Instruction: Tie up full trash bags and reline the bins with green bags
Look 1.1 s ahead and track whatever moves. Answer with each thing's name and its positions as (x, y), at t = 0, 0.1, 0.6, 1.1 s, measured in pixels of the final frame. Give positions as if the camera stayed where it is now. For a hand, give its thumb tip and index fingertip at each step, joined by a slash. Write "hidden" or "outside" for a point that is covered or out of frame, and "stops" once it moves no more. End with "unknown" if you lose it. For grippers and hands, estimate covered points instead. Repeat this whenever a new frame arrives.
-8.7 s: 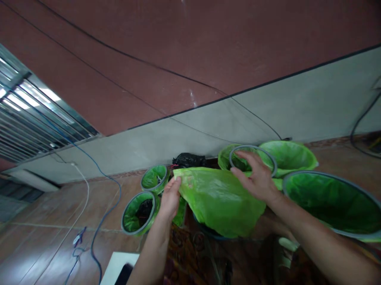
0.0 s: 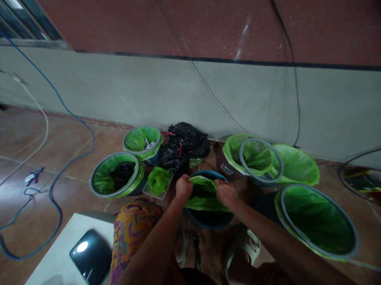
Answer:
left hand: (187, 182)/(190, 180) (185, 182)/(189, 181) (193, 181)/(193, 179) (190, 175)/(191, 175)
right hand: (218, 192)/(216, 184) (222, 188)/(218, 184) (224, 183)/(223, 184) (221, 173)/(221, 179)

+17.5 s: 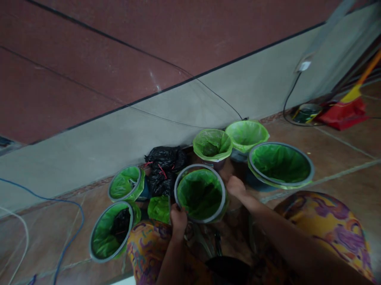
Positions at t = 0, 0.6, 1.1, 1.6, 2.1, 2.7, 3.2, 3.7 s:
left hand: (183, 207)/(183, 206) (186, 206)/(185, 203) (184, 207)/(182, 204) (184, 208)/(183, 206) (181, 197)/(176, 192) (180, 187)/(184, 186) (209, 226)/(211, 225) (206, 226)/(209, 226)

